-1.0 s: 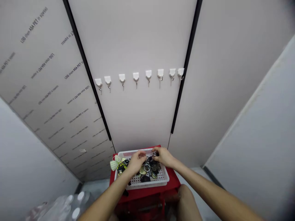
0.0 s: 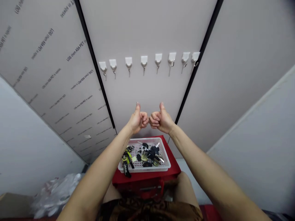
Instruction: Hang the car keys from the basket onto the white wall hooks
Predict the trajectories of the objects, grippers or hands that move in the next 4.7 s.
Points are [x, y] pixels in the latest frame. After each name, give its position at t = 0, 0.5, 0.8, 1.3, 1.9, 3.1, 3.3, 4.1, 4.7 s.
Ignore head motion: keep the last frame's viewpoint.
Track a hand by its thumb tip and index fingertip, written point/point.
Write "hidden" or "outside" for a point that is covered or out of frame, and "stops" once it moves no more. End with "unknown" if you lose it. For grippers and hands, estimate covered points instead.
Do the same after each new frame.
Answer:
black keys with silver carabiner: [153, 151] [149, 149] [149, 151] [156, 138] [191, 79] [188, 83] stops
black key bunch on small ring: hidden hidden hidden hidden hidden [151, 156] [150, 154] [159, 135] [179, 85]
left hand: [137, 104]/[143, 120] [146, 145]/[147, 145] [145, 148]/[147, 148] [155, 131]/[156, 129] [193, 88]/[193, 79] [146, 152]/[150, 152] [145, 153]/[149, 153] [159, 135]/[162, 133] [180, 93]/[181, 84]
right hand: [161, 103]/[160, 120] [147, 152]/[149, 149] [152, 154]/[149, 150] [156, 135]/[157, 139] [197, 67]/[197, 73] [153, 159]/[150, 151] [153, 159]/[151, 153] [159, 127]/[158, 130] [187, 75]/[186, 77]

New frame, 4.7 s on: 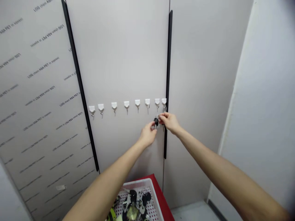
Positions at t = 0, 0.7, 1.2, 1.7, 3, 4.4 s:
black key bunch on small ring: [156, 122] [157, 115] stops
keys with gold oval fob: [132, 212] [132, 212] [132, 212] [133, 209] [138, 198] [146, 121]
left hand: [156, 131]/[156, 123] [144, 147]/[146, 141] [128, 206]/[134, 199] [128, 204]/[134, 197] [134, 197]/[140, 187] [139, 144]/[140, 137]
right hand: [159, 117]/[158, 118] [162, 119]/[159, 116] [137, 208]/[137, 201] [140, 203]/[139, 202] [142, 184]/[141, 188] [151, 115]/[149, 111]

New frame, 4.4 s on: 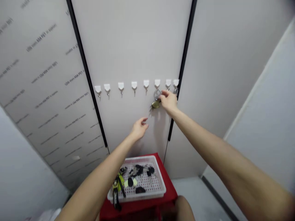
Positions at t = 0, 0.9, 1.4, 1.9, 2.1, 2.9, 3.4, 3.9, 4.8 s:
bunch of several black-headed keys: [138, 170] [141, 171] [140, 159] [144, 138] [145, 110] [147, 97] stops
black keys with metal clip: [150, 171] [150, 171] [150, 171] [150, 171] [150, 171] [150, 171] [148, 178] [144, 155] [129, 116]
left hand: [147, 125]/[147, 119] [138, 170]/[138, 171] [138, 152]/[139, 153] [137, 136]/[139, 135] [144, 120]/[146, 113] [138, 137]/[140, 132] [142, 179]/[144, 173] [139, 154]/[141, 157] [125, 114]/[127, 112]
right hand: [161, 96]/[160, 92] [145, 168]/[142, 167] [142, 157]/[141, 157] [145, 131]/[144, 135] [146, 103]/[146, 107] [151, 118]/[147, 113] [150, 173]/[149, 175] [149, 153]/[146, 153] [133, 108]/[134, 110]

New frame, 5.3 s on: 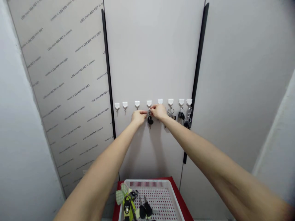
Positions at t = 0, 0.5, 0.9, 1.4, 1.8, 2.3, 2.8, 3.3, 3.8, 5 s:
small pair of black keys: [148, 209] [148, 209] [148, 205] [152, 193] [147, 171] [145, 159] [138, 114] stops
two black keys on ring: outside outside outside outside outside outside outside outside outside [126, 126]
left hand: [146, 116]/[148, 113] [148, 191]/[150, 188] [142, 204]/[145, 202] [145, 207]/[147, 206] [148, 176]/[151, 177] [138, 156]/[142, 152] [133, 117]/[134, 112] [133, 128]/[135, 125] [142, 195]/[147, 195] [122, 126]/[122, 123]
right hand: [152, 110]/[149, 110] [153, 189]/[149, 189] [150, 208]/[149, 206] [157, 189]/[156, 194] [150, 172]/[148, 169] [145, 155]/[145, 158] [138, 110]/[137, 113] [140, 116]/[138, 116] outside [126, 122]/[127, 123]

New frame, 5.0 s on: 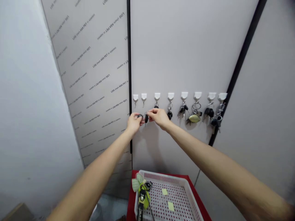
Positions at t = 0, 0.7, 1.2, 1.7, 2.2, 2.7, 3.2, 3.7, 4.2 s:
two black keys on ring: [144, 118] [143, 111] stops
keychain with green bow and strap: [142, 193] [142, 193] [140, 195] [141, 197] [143, 197] [145, 193] [138, 135] [133, 133] [131, 136]
left hand: [142, 117]/[141, 115] [137, 115]/[137, 112] [135, 183]/[138, 177] [139, 181]/[140, 177] [140, 178]/[139, 179] [143, 176]/[144, 174] [140, 121]/[140, 122] [135, 115]/[135, 118] [133, 121]/[134, 121]
right hand: [146, 114]/[147, 115] [146, 105]/[143, 103] [150, 188]/[146, 190] [146, 183]/[144, 187] [148, 191]/[144, 185] [149, 178]/[144, 184] [136, 110]/[136, 110] [131, 106]/[132, 108] [130, 116]/[132, 118]

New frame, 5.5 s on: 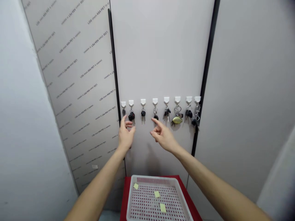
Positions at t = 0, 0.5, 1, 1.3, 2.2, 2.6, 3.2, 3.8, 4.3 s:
small pair of black keys: [143, 114] [143, 110] [142, 109] [147, 106] hidden hidden hidden [147, 170] [156, 194]
two black keys on ring: [131, 116] [131, 116] [131, 116] [131, 116] [130, 115] [132, 111] [130, 110] [146, 171] [145, 184]
keychain with green bow and strap: [124, 114] [126, 132] [134, 152] [138, 187] [134, 198] [136, 195] stops
left hand: [134, 127]/[127, 116] [126, 117]/[127, 121] [132, 131]/[135, 134] [134, 167]/[138, 171] [125, 169]/[122, 162] [130, 113]/[128, 110] [129, 113]/[131, 106] [147, 170]/[152, 162] [156, 134]/[151, 128]
right hand: [152, 133]/[151, 119] [141, 110]/[142, 108] [144, 108]/[141, 106] [146, 105]/[142, 103] [131, 111]/[131, 112] [132, 106]/[131, 108] [129, 105]/[130, 108] [147, 163]/[144, 167] [165, 121]/[167, 115]

